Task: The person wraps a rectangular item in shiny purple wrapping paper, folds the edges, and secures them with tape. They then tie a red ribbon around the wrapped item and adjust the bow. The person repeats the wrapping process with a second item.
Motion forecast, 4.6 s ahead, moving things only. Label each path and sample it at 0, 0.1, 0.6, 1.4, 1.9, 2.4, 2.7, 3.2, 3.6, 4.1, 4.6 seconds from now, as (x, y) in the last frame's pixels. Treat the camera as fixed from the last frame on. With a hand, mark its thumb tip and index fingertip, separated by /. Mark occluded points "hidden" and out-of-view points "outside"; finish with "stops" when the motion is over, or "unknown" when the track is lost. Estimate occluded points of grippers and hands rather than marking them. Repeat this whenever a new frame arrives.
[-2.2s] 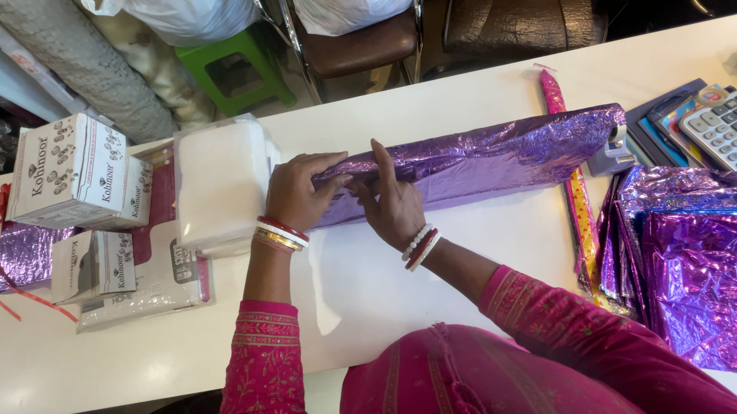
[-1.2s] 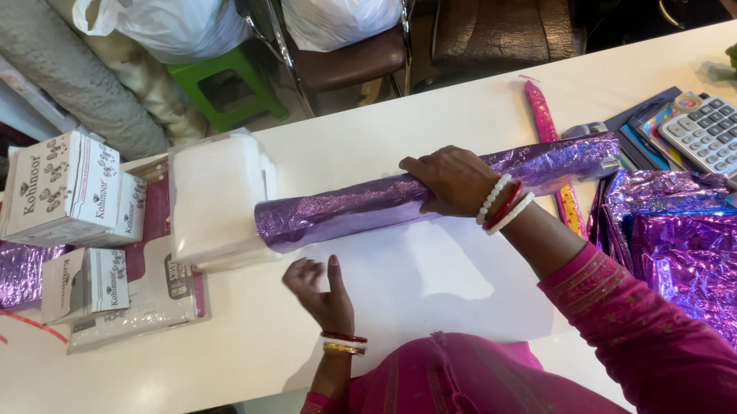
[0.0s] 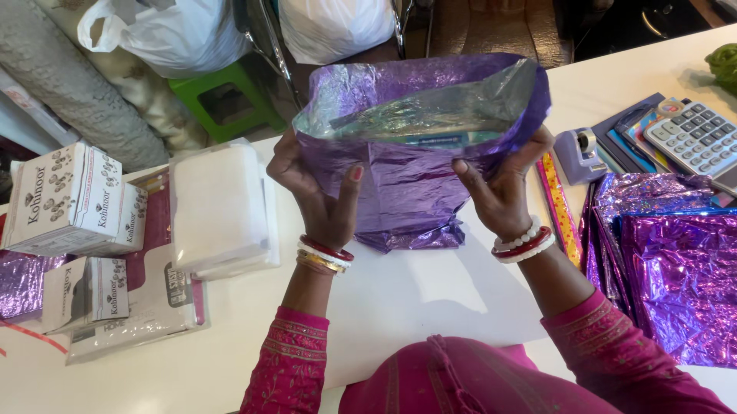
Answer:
package in shiny purple wrapping paper: (415, 161) (416, 162) (415, 162) (405, 173) (413, 174) (415, 173) (416, 173) (413, 203) (407, 193) (409, 187) (413, 180)
left hand: (358, 171)/(298, 140) (356, 176)/(302, 150) (351, 181)/(312, 136) (357, 203)/(294, 170) (364, 195)/(322, 147) (359, 179)/(339, 136) (324, 148)/(340, 125) (319, 147)/(349, 131) (305, 156)/(356, 136) (301, 154)/(341, 126) (344, 163)/(342, 163)
right hand: (457, 162)/(517, 126) (460, 162)/(517, 128) (488, 159)/(537, 131) (456, 144)/(458, 26) (389, 88)/(397, 71) (353, 99)/(359, 78) (349, 90)/(352, 67) (375, 202)/(380, 149) (375, 189)/(399, 168) (368, 185)/(370, 172) (363, 160)/(392, 144)

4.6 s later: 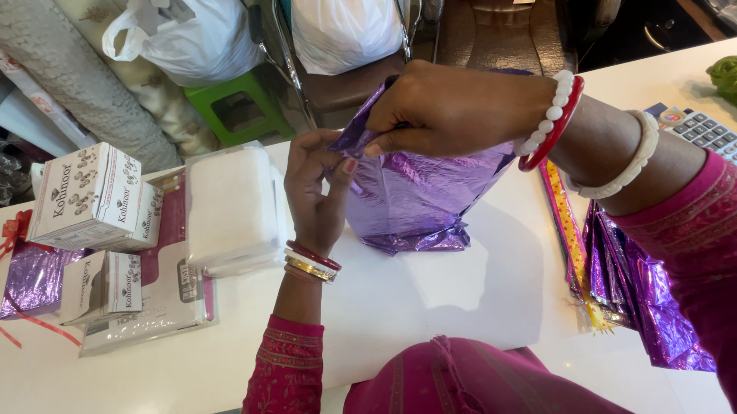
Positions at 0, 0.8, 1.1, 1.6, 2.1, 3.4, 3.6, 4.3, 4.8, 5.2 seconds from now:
package in shiny purple wrapping paper: (420, 178) (424, 159) (419, 162) (417, 161) (418, 167) (412, 185) (412, 180) stops
left hand: (354, 161)/(352, 162) (348, 146)/(360, 150) (350, 148)/(362, 151) (352, 150)/(364, 156) (361, 144)/(366, 143) (362, 120)/(376, 120) (363, 121)/(377, 110) (364, 121)/(384, 117) (365, 116)/(378, 108) (362, 113)/(365, 111)
right hand: (374, 157)/(400, 143) (534, 152)/(565, 129) (489, 154)/(511, 136) (471, 149)/(477, 135) (484, 126)/(481, 137) (441, 162)/(445, 124) (443, 158)/(447, 123) (489, 126)/(471, 117) (455, 149)/(452, 129) (466, 122)/(479, 86)

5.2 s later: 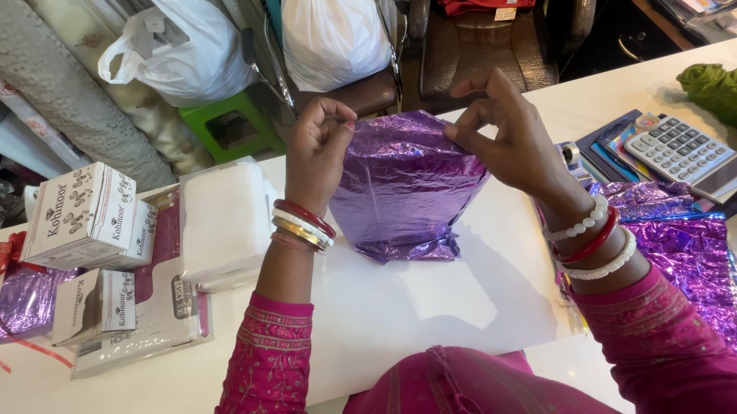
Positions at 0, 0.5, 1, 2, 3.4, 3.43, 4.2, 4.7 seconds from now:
left hand: (351, 122)/(355, 120) (350, 123)/(368, 127) (353, 118)/(367, 116) (357, 129)/(344, 141) (360, 148)/(346, 141) (359, 147)/(345, 142) (358, 141)/(342, 149) (343, 149)/(333, 154)
right hand: (451, 128)/(461, 94) (471, 133)/(444, 131) (452, 141)/(448, 127) (457, 118)/(460, 126) (450, 138)/(469, 134) (450, 137)/(469, 134) (448, 129)/(468, 141) (464, 131)/(475, 137)

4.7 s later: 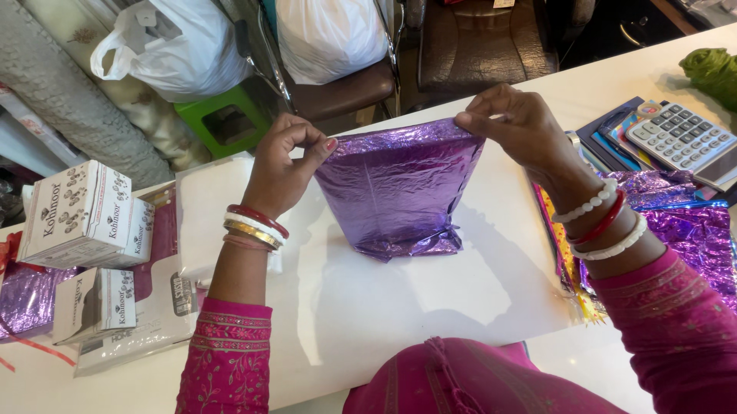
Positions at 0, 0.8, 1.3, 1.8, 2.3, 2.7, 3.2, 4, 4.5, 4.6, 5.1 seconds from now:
package in shiny purple wrapping paper: (401, 186) (399, 188) (408, 189) (415, 178) (415, 175) (413, 174) (413, 173) (413, 173) (410, 178) (409, 178) (414, 189)
piece of clear tape: hidden hidden hidden hidden hidden hidden hidden hidden (571, 162) (561, 137) (446, 118)
left hand: (336, 143)/(326, 148) (335, 144)/(319, 142) (416, 148)/(410, 110) (421, 138)/(408, 109) (426, 138)/(403, 107) (426, 138)/(403, 107) (426, 135)/(403, 105) (424, 137)/(402, 106) (423, 142)/(402, 110) (422, 143)/(401, 111) (423, 157)/(404, 121)
right hand: (459, 122)/(470, 129) (457, 124)/(471, 114) (458, 126)/(460, 117) (501, 105)/(486, 99) (571, 158)/(574, 161) (575, 153)/(571, 157) (592, 160)/(586, 163) (570, 174)/(570, 179) (565, 160)/(565, 166) (561, 142)/(559, 147) (445, 111)/(443, 115)

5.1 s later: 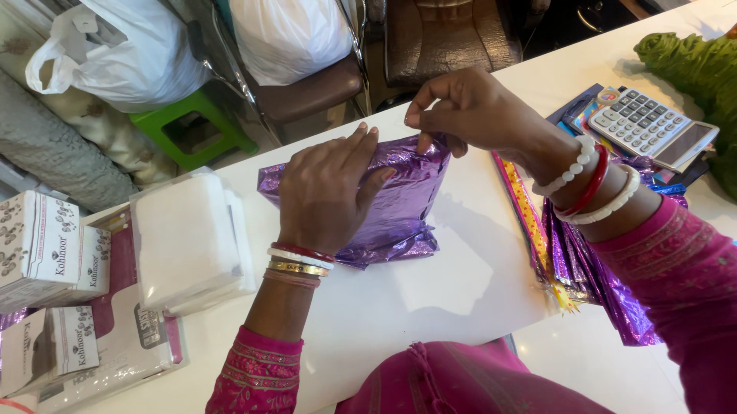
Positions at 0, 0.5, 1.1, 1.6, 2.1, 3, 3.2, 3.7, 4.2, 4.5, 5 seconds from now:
package in shiny purple wrapping paper: (386, 202) (387, 207) (387, 209) (388, 206) (388, 204) (386, 198) (386, 198) (386, 196) (388, 195) (389, 195) (371, 208)
piece of clear tape: (415, 127) (419, 147) (422, 153) hidden hidden hidden hidden hidden hidden hidden hidden
piece of clear tape: hidden hidden hidden hidden hidden hidden hidden hidden hidden (550, 165) (484, 166)
left hand: (392, 170)/(371, 132) (396, 177)/(374, 139) (399, 181)/(376, 142) (399, 181)/(376, 141) (395, 177)/(374, 137) (393, 172)/(373, 132) (392, 170)/(372, 131) (393, 166)/(371, 130) (393, 167)/(373, 129) (394, 169)/(372, 127) (338, 164)/(325, 89)
right hand: (412, 119)/(411, 123) (419, 144)/(419, 133) (422, 151)/(436, 127) (442, 172)/(406, 143) (545, 88)/(541, 87) (549, 146)/(547, 152) (559, 147)/(553, 153) (552, 161)/(549, 164) (548, 163)/(547, 167) (548, 163)/(546, 167) (423, 147)/(400, 136)

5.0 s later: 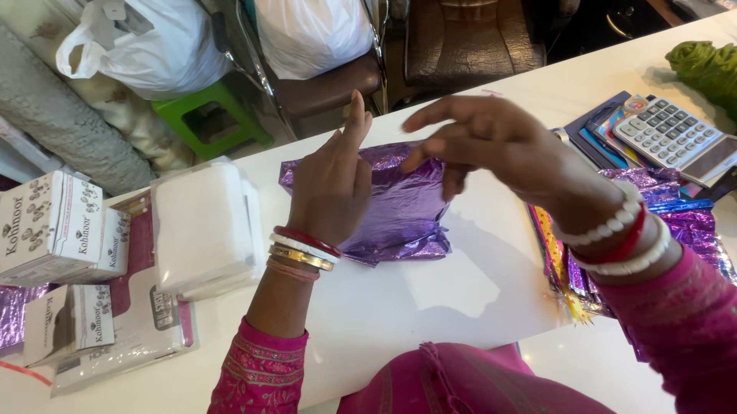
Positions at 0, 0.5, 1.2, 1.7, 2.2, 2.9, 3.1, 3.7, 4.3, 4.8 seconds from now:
package in shiny purple wrapping paper: (389, 201) (381, 215) (390, 213) (397, 208) (394, 210) (393, 209) (395, 207) (383, 196) (378, 195) (377, 192)
piece of clear tape: (500, 166) (368, 161) (376, 148) (387, 112) (387, 157) (385, 163) hidden hidden hidden hidden
left hand: (359, 156)/(350, 82) (348, 174)/(363, 130) (363, 183)/(362, 131) (371, 183)/(370, 168) (368, 172)/(370, 158) (371, 179)/(372, 170) (369, 176)/(371, 163) (318, 161)/(323, 153) (299, 167)/(306, 156) (295, 161)/(300, 149)
right hand: (444, 142)/(421, 131) (381, 160)/(371, 162) (383, 153)/(379, 146) (397, 106)/(394, 101) (394, 151)/(395, 130) (388, 172)/(406, 144) (423, 185)/(432, 147) (587, 165)/(585, 169) (568, 161)/(565, 162) (579, 161)/(576, 165)

